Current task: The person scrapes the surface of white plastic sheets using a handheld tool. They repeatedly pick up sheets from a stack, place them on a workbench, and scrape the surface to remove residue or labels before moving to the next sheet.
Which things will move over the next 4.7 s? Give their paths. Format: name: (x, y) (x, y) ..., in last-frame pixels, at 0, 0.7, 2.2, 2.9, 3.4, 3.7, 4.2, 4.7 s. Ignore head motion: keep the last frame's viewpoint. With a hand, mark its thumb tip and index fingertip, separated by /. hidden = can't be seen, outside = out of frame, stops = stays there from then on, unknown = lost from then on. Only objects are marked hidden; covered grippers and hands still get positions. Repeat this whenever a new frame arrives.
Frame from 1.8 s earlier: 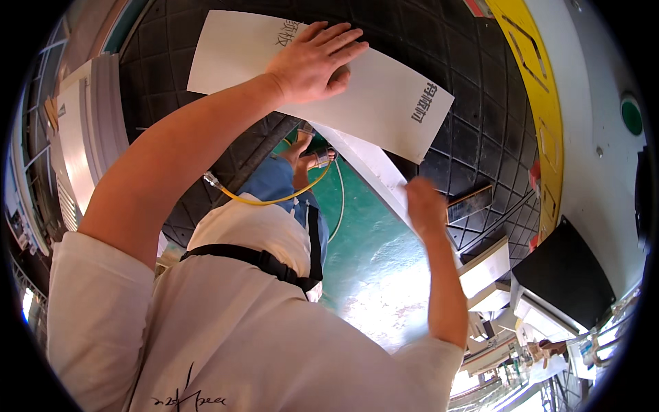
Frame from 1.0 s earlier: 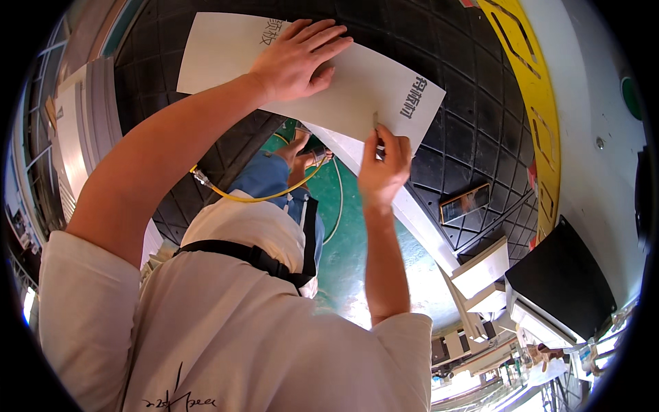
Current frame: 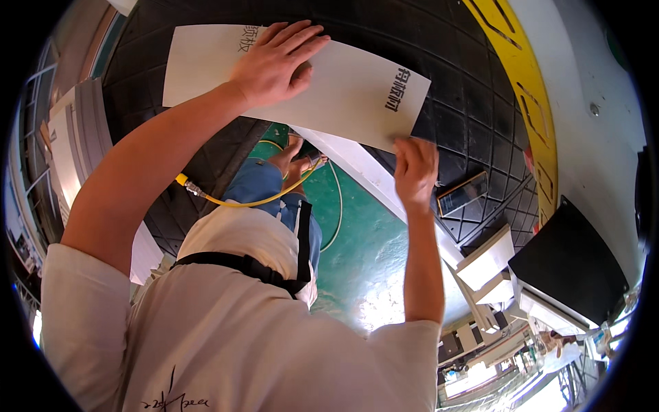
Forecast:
white rectangular panel: (303, 76) hidden (316, 94) (312, 92) (309, 92) (310, 93) (310, 96) (306, 97)
small metal scraper blade: (397, 139) (417, 73) (399, 91) (451, 94) (448, 94) (446, 94) (449, 88) (304, 45)
right hand: (405, 142)/(404, 138) (432, 82)/(427, 77) (394, 93)/(399, 87) (446, 88)/(450, 87) (407, 66)/(411, 66) (447, 98)/(452, 95) (448, 89)/(453, 88) (314, 50)/(313, 46)

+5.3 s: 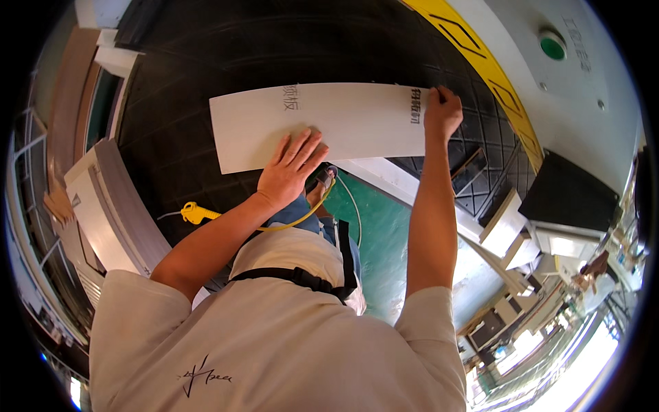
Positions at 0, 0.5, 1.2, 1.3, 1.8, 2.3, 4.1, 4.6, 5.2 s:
white rectangular panel: (325, 122) (322, 119) (348, 118) (344, 115) (349, 118) (347, 116) (340, 113) stops
small metal scraper blade: (435, 91) hidden hidden hidden hidden hidden (228, 92) hidden hidden
left hand: (309, 168)/(324, 146) (305, 168)/(319, 147) (335, 165)/(347, 144) (334, 166)/(345, 143) (341, 167)/(352, 145) (345, 169)/(352, 145) (339, 163)/(346, 143) (307, 139)/(321, 117) (346, 154)/(354, 132)
right hand: (434, 89)/(439, 87) (306, 90)/(304, 88) (252, 92)/(251, 91) (265, 86)/(266, 84) (279, 85)/(281, 83) (321, 83)/(328, 79) (232, 90)/(226, 88) (253, 145)/(240, 141) (260, 170)/(244, 168)

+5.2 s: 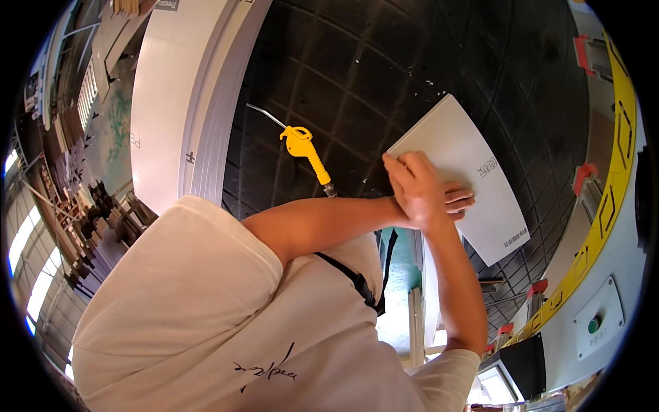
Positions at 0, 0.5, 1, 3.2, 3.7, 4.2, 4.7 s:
small metal scraper blade: hidden (458, 94) (418, 144) (519, 249) (524, 236) (519, 234) (444, 194)
left hand: (444, 209)/(466, 205) (442, 215)/(459, 209) (442, 217)/(461, 207) (472, 137)/(471, 129) (472, 138)/(470, 128) (471, 137)/(470, 126) (477, 143)/(473, 131)
right hand: (396, 170)/(389, 158) (462, 95)/(463, 88) (420, 160)/(423, 155) (517, 252)/(520, 251) (521, 242)/(523, 241) (514, 240)/(516, 240) (442, 208)/(445, 207)

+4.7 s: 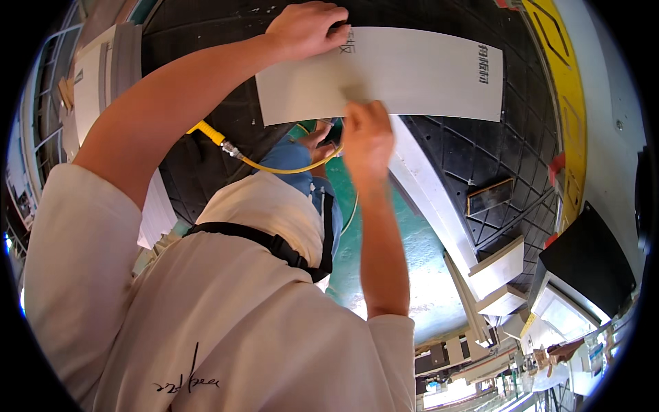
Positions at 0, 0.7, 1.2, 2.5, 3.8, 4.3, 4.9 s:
white rectangular panel: (391, 72) (397, 72) (393, 69) (388, 68) (386, 55) (371, 65) (370, 67)
small metal scraper blade: (350, 97) hidden hidden (419, 90) (371, 158) (402, 49) (493, 80)
left hand: (346, 27)/(337, 21) (356, 32)/(346, 28) (353, 30)/(338, 30) (348, 26)/(336, 27) (341, 15)/outside (335, 108)/(354, 82) (329, 125)/(355, 99)
right hand: (361, 114)/(359, 109) (271, 126)/(269, 121) (260, 136)/(261, 135) (412, 103)/(414, 97) (368, 163)/(370, 162) (397, 51)/(403, 44) (492, 78)/(495, 78)

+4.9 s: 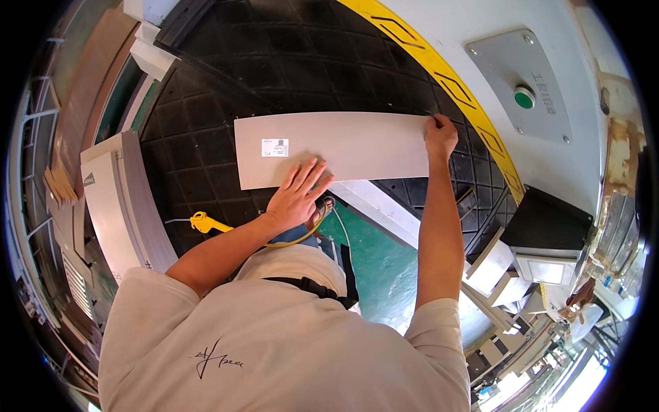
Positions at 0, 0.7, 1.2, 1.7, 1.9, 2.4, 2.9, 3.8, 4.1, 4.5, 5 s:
white rectangular panel: (335, 146) (330, 146) (329, 144) (323, 147) (326, 148) (399, 166) (388, 157) (393, 173) (407, 183) (402, 182) (385, 184)
small metal scraper blade: (432, 117) hidden hidden hidden hidden hidden (423, 117) (404, 173) (408, 158) (429, 166) (372, 158)
left hand: (315, 200)/(330, 175) (328, 202)/(341, 175) (326, 197)/(336, 181) (328, 195)/(336, 171) (321, 206)/(327, 192) (324, 142)/(335, 118) (321, 139)/(325, 108) (317, 132)/(324, 106) stops
right hand: (431, 116)/(434, 114) (270, 118)/(270, 113) (247, 114)/(246, 109) (254, 184)/(248, 179) (287, 132)/(286, 124) (445, 130)/(447, 129) (433, 118)/(429, 116) (410, 182)/(412, 174) (411, 166)/(409, 168) (433, 173)/(434, 169) (373, 169)/(370, 171)

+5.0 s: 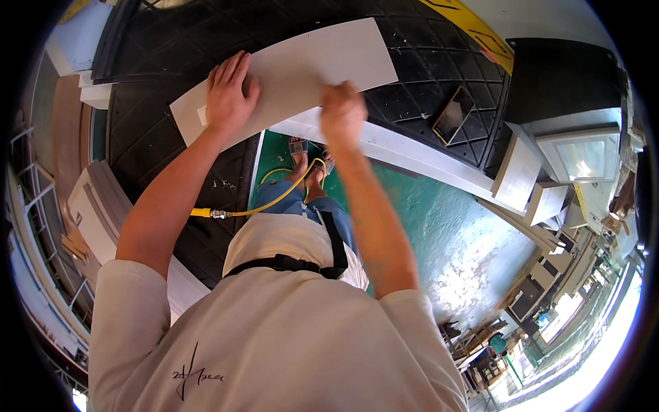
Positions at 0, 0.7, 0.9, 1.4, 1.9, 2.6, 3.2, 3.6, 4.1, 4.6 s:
white rectangular panel: (282, 82) (290, 87) (281, 88) (247, 101) (226, 120) (237, 141) (281, 89) (294, 77) (270, 117) (251, 105)
small metal scraper blade: (323, 84) (373, 70) (274, 112) (320, 96) (278, 132) hidden hidden hidden hidden hidden
yellow air blow gun: (199, 212) (199, 212) (199, 212) (199, 212) (199, 212) (193, 217) (392, 247) (463, 258) (461, 239) (452, 266)
left hand: (253, 78)/(249, 52) (224, 84)/(210, 78) (223, 81)/(207, 79) (240, 79)/(221, 77) (210, 104)/(202, 92) (198, 218)/(196, 208) (272, 147)/(261, 103) (268, 118)/(284, 87) (225, 150)/(234, 124) (213, 97)/(194, 109)
right hand: (329, 96)/(327, 98) (377, 75)/(375, 74) (278, 124)/(277, 123) (322, 104)/(322, 100) (286, 135)/(288, 128) unknown

